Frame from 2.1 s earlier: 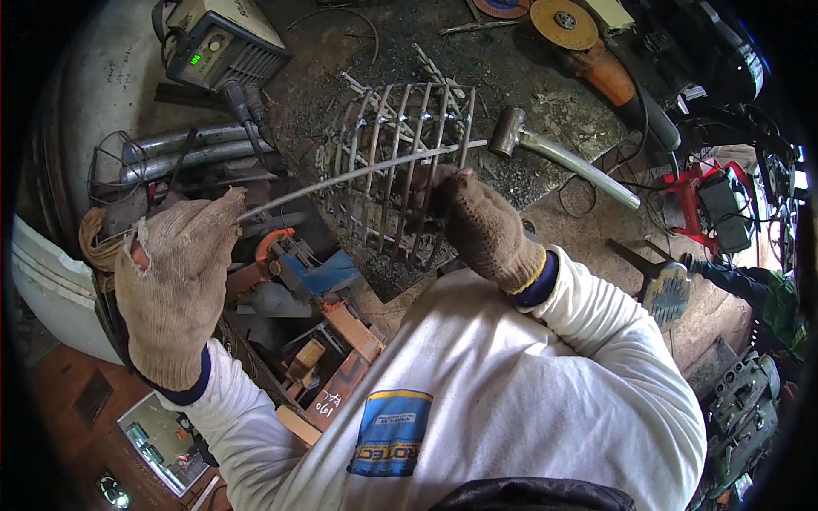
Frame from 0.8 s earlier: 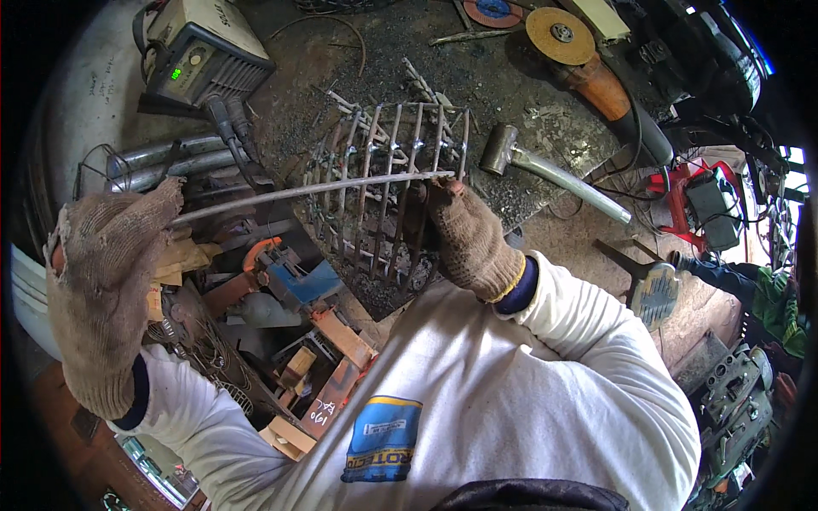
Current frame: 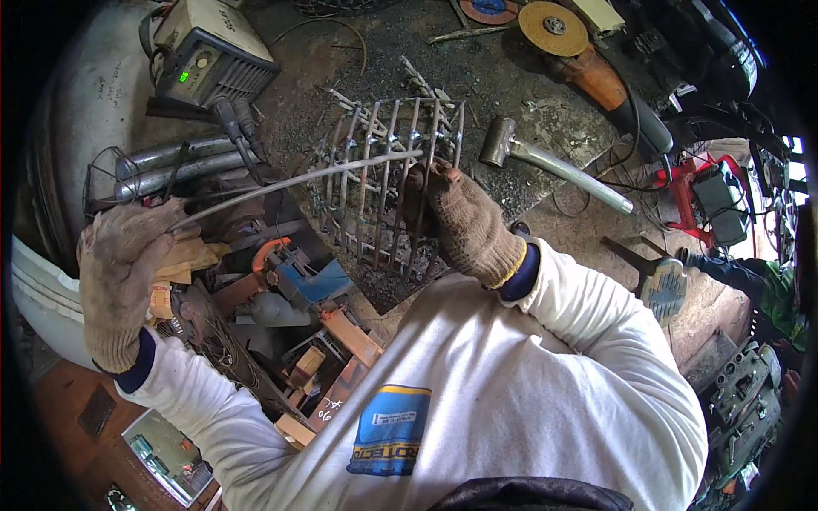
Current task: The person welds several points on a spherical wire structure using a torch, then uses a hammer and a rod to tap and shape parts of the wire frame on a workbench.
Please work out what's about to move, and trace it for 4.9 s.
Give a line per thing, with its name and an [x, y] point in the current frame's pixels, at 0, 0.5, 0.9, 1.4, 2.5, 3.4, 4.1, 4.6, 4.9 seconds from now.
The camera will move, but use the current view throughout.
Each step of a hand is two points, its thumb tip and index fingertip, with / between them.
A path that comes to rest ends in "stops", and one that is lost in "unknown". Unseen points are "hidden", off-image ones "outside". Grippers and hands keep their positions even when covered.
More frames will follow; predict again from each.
thin metal rod: [291, 181] [307, 181] [265, 158] [316, 156] [347, 87] [543, 145] stops
left hand: [163, 243]/[166, 207] [194, 221]/[207, 189] [142, 251]/[148, 217] [181, 210]/[192, 180] [270, 251]/[268, 212] [452, 214]/[412, 171] [444, 218]/[423, 175] [452, 218]/[424, 175] [453, 216]/[424, 178]
right hand: [444, 169]/[405, 191] [425, 174]/[400, 191] [425, 173]/[398, 185] [429, 174]/[403, 182] [497, 210]/[483, 158] [676, 184]/[645, 139] [686, 166]/[650, 119] [686, 169]/[649, 119] [687, 173]/[647, 121]

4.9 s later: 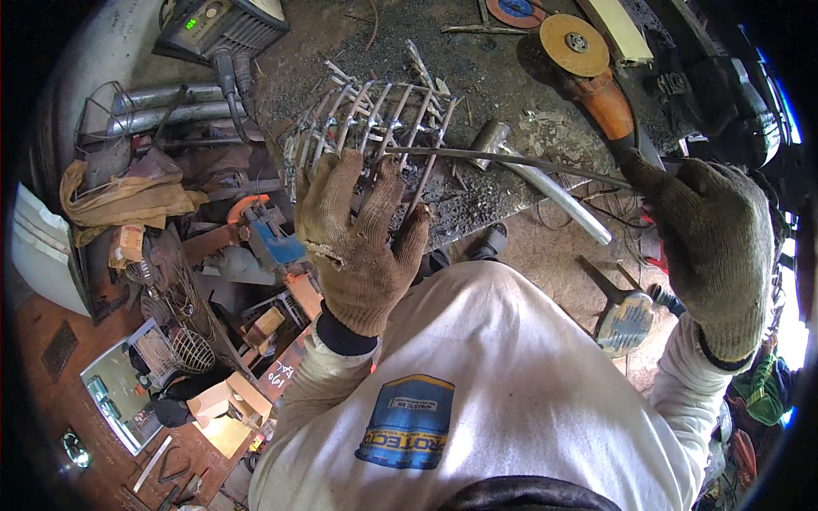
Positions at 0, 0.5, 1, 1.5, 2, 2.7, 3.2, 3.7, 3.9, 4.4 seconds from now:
thin metal rod: [524, 161] [567, 171] [586, 180] [565, 188] [610, 257] [597, 307] [565, 274] [557, 265] [571, 265] [452, 162]
welding torch (electrode holder with electrode): hidden hidden hidden hidden hidden hidden [731, 184] [726, 164] [738, 171] [757, 270]
left hand: [421, 213]/[398, 172] [538, 196]/[543, 143] [573, 198]/[564, 173] [541, 188]/[543, 164] [568, 246]/[568, 215] [545, 240]/[535, 232] [539, 240]/[514, 218] [518, 239]/[511, 215] [526, 229]/[522, 215] [441, 185]/[423, 142]
right hand: [672, 226]/[645, 164] [661, 216]/[634, 162] [659, 224]/[640, 171] [678, 249]/[652, 193] [630, 328]/[653, 245] [720, 239]/[728, 219] [718, 181]/[725, 192] [713, 147]/[719, 147] [725, 151]/[725, 158] [739, 244]/[745, 237]

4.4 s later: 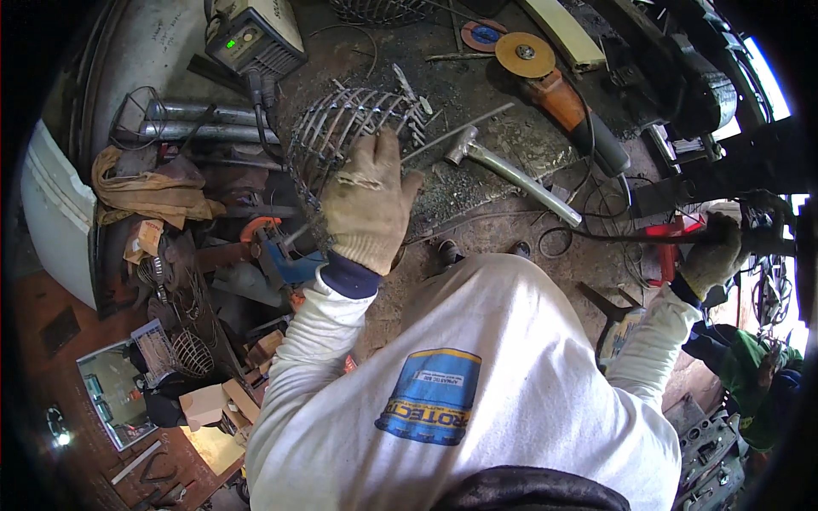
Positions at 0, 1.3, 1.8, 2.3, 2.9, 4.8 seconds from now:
thin metal rod: [415, 153] [530, 228] [561, 172] [554, 135] [488, 252] [445, 271]
welding torch (electrode holder with electrode): [745, 240] [710, 207] [698, 193] [723, 222] [708, 249] [653, 260]
left hand: [408, 174]/[391, 136] [480, 187]/[504, 168] [480, 149]/[509, 112] [465, 126]/[477, 90] [446, 169]/[449, 150] [398, 162]/[398, 159]
right hand: [721, 219]/[726, 211] [686, 210]/[689, 197] [669, 201]/[671, 187] [683, 218]/[691, 203] [664, 244]/[689, 232] [640, 253]/[629, 223]

